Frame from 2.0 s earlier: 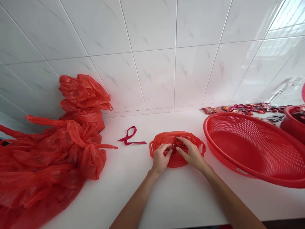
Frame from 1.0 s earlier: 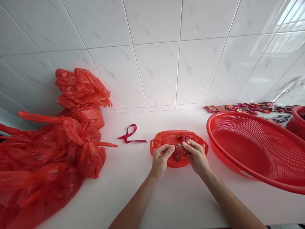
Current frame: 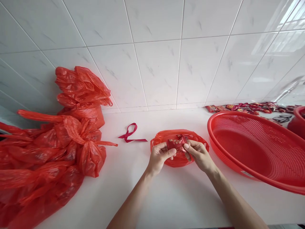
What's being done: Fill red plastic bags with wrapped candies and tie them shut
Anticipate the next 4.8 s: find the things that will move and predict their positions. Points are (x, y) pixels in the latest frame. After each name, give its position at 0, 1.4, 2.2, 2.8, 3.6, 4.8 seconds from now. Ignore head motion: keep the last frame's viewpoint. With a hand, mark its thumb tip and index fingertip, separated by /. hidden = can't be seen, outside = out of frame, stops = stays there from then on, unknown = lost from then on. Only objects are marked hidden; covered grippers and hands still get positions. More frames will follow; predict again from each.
red wrapped candy packet: (177, 145) (177, 148) (178, 152) (177, 152) (177, 150) (178, 144)
left hand: (177, 149)/(177, 148) (177, 148)/(178, 149) (176, 146)/(178, 153) (175, 147)/(175, 156) unknown
right hand: (184, 144)/(188, 154) (178, 150)/(181, 152) (183, 145)/(183, 148) (180, 146)/(180, 148) (183, 144)/(184, 146) (181, 149)/(181, 144)

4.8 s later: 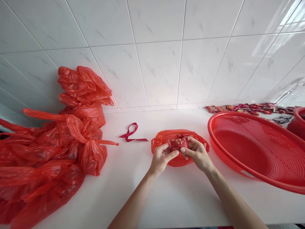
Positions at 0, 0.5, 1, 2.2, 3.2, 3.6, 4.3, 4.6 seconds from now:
red plastic candy bag: (180, 148) (180, 148) (180, 148) (181, 148) (179, 150) (178, 149) (169, 146) (167, 145)
red wrapped candy packet: (178, 144) (176, 142) (175, 151) (175, 151) (172, 144) (168, 148) (168, 148) hidden
left hand: (180, 150)/(180, 145) (177, 149)/(177, 143) (165, 145)/(167, 141) (163, 146)/(167, 140) (156, 143)/(159, 135) (155, 142)/(157, 134) (142, 137)/(142, 129) (138, 119)/(139, 113)
right hand: (181, 148)/(182, 144) (183, 145)/(184, 146) (186, 145)/(181, 143) (178, 154)/(175, 151) (178, 147)/(176, 147) (183, 147)/(177, 145) (194, 146)/(191, 142) (203, 116)/(202, 115)

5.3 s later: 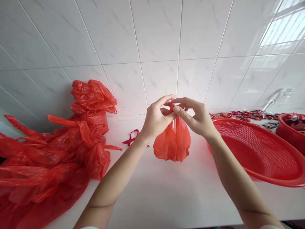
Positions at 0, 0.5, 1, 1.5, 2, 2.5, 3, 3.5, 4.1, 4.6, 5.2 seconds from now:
red plastic candy bag: (172, 141) (169, 140) (171, 139) (174, 142) (174, 145) (169, 138) (174, 135) (179, 134) (175, 133) (170, 139) (172, 148)
left hand: (182, 112)/(177, 98) (171, 108)/(170, 101) (149, 113)/(143, 106) (163, 128)/(160, 123) (161, 118)/(159, 124) (152, 116)/(149, 117) (157, 138)/(158, 121) (167, 140)/(164, 141) (161, 117)/(162, 121) (160, 112)/(160, 116) (171, 121)/(167, 112)
right hand: (173, 107)/(169, 104) (176, 130)/(172, 128) (190, 124)/(190, 126) (191, 129)/(192, 125) (190, 133)/(187, 125) (190, 117)/(188, 118) (188, 114)/(190, 115) (195, 113)/(197, 115) (189, 114)/(190, 115) (183, 116)/(182, 119) (169, 133)/(173, 134)

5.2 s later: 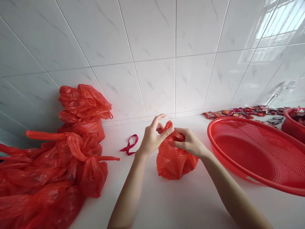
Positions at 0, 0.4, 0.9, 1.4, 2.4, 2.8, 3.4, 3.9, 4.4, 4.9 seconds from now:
red plastic candy bag: (175, 159) (175, 159) (173, 156) (170, 154) (167, 147) (165, 143) (174, 160) (169, 162) (168, 152) (191, 136)
left hand: (172, 128)/(167, 117) (174, 129)/(170, 140) (173, 139)/(175, 140) (169, 127)/(167, 135) (160, 129)/(159, 130) (155, 125)/(155, 125) (176, 130)/(174, 131) (168, 126)/(164, 127) (170, 127)/(167, 117) (172, 137)/(176, 138)
right hand: (171, 141)/(175, 142) (177, 140)/(172, 139) (176, 131)/(173, 131) (174, 134)/(175, 131) (189, 139)/(192, 146) (190, 131)/(192, 136) (174, 139)/(172, 121) (160, 161)/(157, 152) (169, 129)/(168, 138) (203, 109)/(200, 121)

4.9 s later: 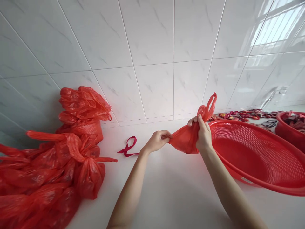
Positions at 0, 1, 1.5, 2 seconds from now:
red plastic candy bag: (188, 137) (172, 157) (167, 155) (165, 158)
left hand: (170, 138)/(173, 140) (165, 124)/(168, 131) (169, 126)/(171, 135) (165, 124)/(165, 133)
right hand: (199, 112)/(197, 123) (162, 140)/(168, 148) (166, 138)/(164, 145) (162, 138)/(168, 148)

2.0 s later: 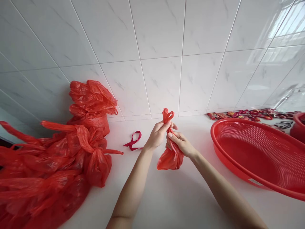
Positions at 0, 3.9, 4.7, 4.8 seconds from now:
red bag stuffed with bags: (94, 124) hidden (155, 119) (155, 119)
crumpled red plastic bag: (93, 97) hidden (138, 82) (128, 83)
right hand: (168, 134)/(173, 144) (177, 168)/(177, 170) stops

